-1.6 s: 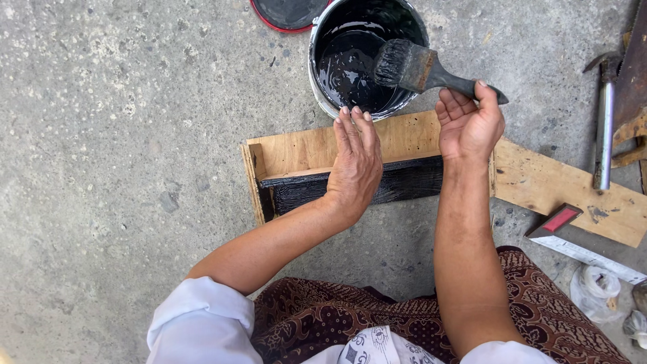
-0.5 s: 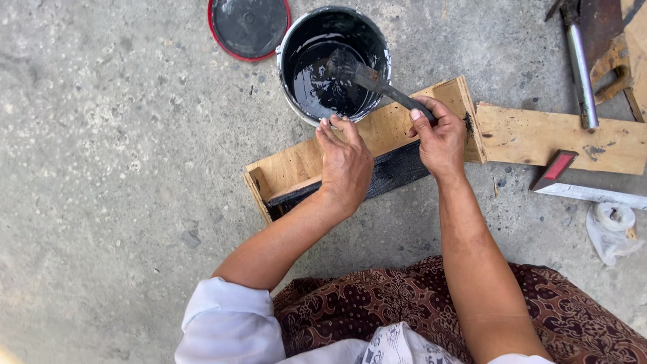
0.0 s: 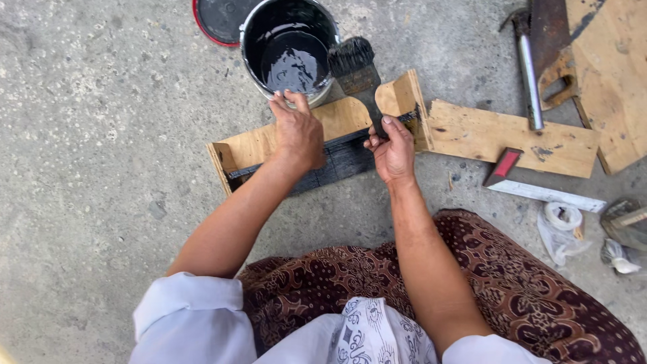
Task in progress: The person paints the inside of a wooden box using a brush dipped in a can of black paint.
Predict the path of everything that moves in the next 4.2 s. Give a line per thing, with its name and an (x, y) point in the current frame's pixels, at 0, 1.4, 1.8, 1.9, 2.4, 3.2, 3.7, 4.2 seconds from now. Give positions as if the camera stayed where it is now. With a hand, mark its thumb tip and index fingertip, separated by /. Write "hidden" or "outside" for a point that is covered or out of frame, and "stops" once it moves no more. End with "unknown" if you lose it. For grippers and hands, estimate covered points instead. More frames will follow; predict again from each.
black paintbrush: (362, 86) (381, 134) (351, 150) (341, 159) (389, 140) (354, 141) (396, 135) (392, 131)
can of black paint: (291, 53) (305, 75) stops
left hand: (311, 156)/(290, 115) (335, 210)/(316, 199) (322, 206)/(307, 195) (323, 202)/(307, 192) (319, 201)/(300, 195) (307, 213)/(295, 200) (311, 210)/(298, 200) (315, 200)/(299, 195)
right hand: (388, 119)/(380, 121) (377, 157)/(372, 155) (350, 177)/(353, 168) (346, 185)/(349, 176) (385, 168)/(384, 164) (351, 158)/(346, 167) (402, 152)/(395, 161) (398, 153)/(391, 162)

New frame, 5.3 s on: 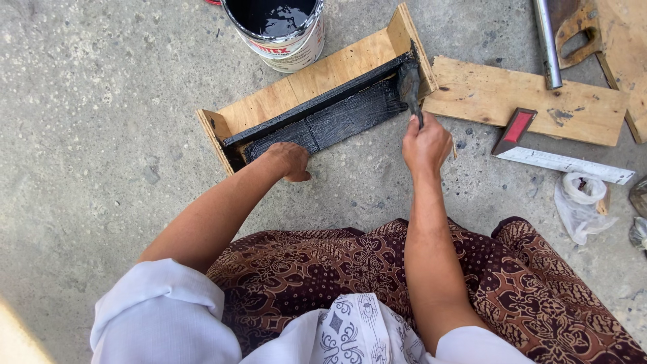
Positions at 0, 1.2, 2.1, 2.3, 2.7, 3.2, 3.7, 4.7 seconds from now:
black paintbrush: (411, 91) (396, 98) (348, 121) (365, 120) (371, 111) (333, 125) (373, 113) (277, 160)
left hand: (311, 178)/(292, 175) (306, 189)/(298, 175) (304, 192)/(295, 180) (306, 193)/(294, 183) (305, 196)/(295, 185) (306, 210)/(299, 197) (299, 217)/(291, 204) (231, 196)/(224, 195)
right hand: (415, 119)/(412, 128) (413, 123)/(411, 122) (358, 144)/(358, 132) (387, 134)/(382, 127) (382, 124)/(382, 116) (341, 143)/(340, 137) (387, 128)/(383, 122) (280, 170)/(281, 158)

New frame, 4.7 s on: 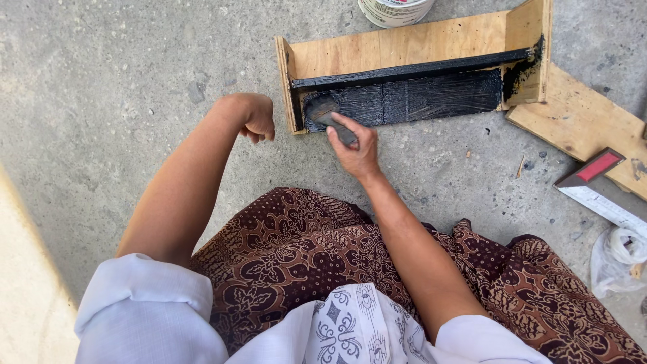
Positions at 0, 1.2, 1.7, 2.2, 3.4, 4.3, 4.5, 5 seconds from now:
black paintbrush: (329, 117) (353, 115) (489, 99) (488, 94) (489, 94) (409, 105) (474, 97) (427, 108)
left hand: (269, 139)/(261, 136) (316, 151)/(308, 142) (322, 150)/(313, 138) (331, 160)/(320, 146) (342, 155)/(330, 138) (342, 156)/(326, 141) (342, 156)/(330, 139) (341, 156)/(325, 142)
right hand: (329, 128)/(333, 116) (352, 132)/(354, 119) (482, 109)/(493, 100) (485, 95)/(491, 92) (466, 109)/(472, 104) (409, 131)/(414, 116) (472, 120)/(479, 108) (436, 123)/(437, 121)

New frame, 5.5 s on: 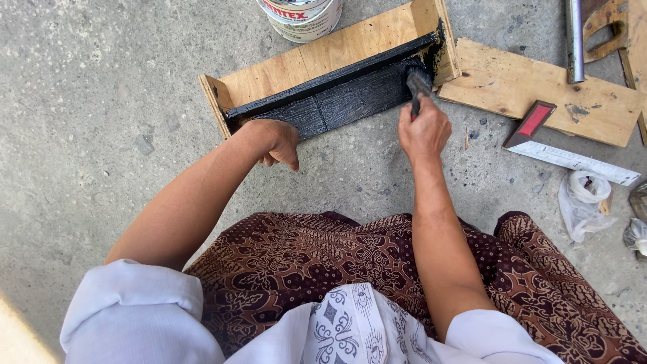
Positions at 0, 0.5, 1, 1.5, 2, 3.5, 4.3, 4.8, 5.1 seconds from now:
black paintbrush: (419, 89) (370, 112) (302, 127) (376, 102) (304, 127) (312, 125) (279, 148) (306, 135) (380, 105)
left hand: (296, 169)/(284, 157) (288, 169)/(280, 158) (270, 134)/(257, 134) (285, 104)/(276, 109) (292, 95)/(283, 103) (283, 85)/(278, 95) (285, 87)/(277, 97) (295, 85)/(287, 94) (314, 81)/(304, 90)
right hand: (411, 103)/(416, 103) (393, 109)/(387, 109) (306, 144)/(311, 137) (389, 99)/(385, 103) (309, 120)/(307, 119) (321, 137)/(319, 126) (275, 161)/(281, 150) (310, 151)/(313, 143) (392, 123)/(393, 115)

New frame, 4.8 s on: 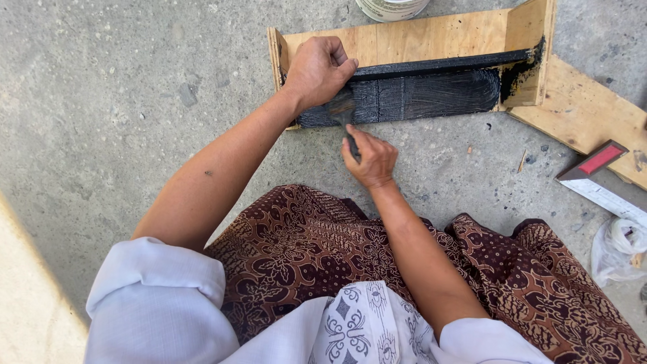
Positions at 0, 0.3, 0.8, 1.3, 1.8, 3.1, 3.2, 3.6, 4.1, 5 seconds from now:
black paintbrush: (345, 119) (429, 105) (410, 106) (442, 99) (470, 94) (490, 88) (490, 85) (572, 79) (538, 100) (570, 99)
plywood box: (410, 68) (410, 68) (410, 68) (410, 68) (410, 68) (410, 68) (410, 68) (410, 68) (410, 68) (425, 75)
left hand: (352, 63)/(341, 72) (373, 64)/(361, 71) (398, 75)/(386, 80) (397, 82)/(384, 87) (385, 148)/(361, 139) (382, 155)/(370, 144) (392, 152)/(377, 139) (421, 161)/(418, 141) (439, 181)/(434, 161) (377, 166)/(372, 160)
right hand: (345, 137)/(349, 129) (436, 126)/(439, 119) (419, 126)/(421, 120) (425, 109)/(440, 101) (466, 109)/(469, 105) (524, 100)/(523, 88) (533, 98)/(535, 86) (609, 138)/(602, 119) (507, 139)/(507, 135) (499, 94)/(527, 87)

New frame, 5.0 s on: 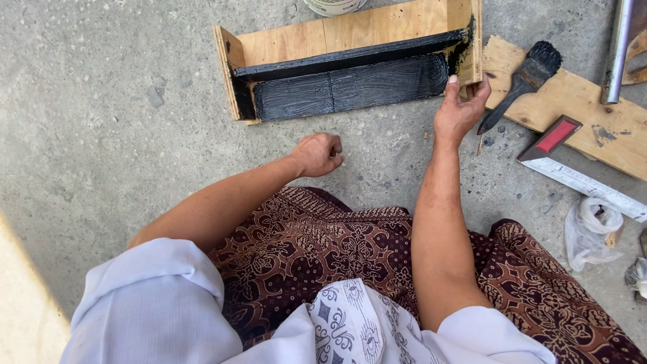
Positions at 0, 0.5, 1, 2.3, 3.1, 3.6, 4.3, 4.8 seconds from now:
plywood box: (351, 61) (283, 85) (276, 81) (315, 93) (322, 82) (299, 47) (303, 25) outside
left hand: (341, 159)/(338, 154) (329, 126)/(323, 121) (350, 143)/(344, 137) (291, 42)/(285, 49) (230, 26)/(217, 21) outside outside outside
right hand: (454, 78)/(481, 69) (409, 104)/(407, 132) (410, 63)/(418, 47) (449, 91)/(456, 83) (458, 101)/(469, 90) (463, 112)/(474, 96) (318, 139)/(319, 126) (482, 40)/(512, 5)

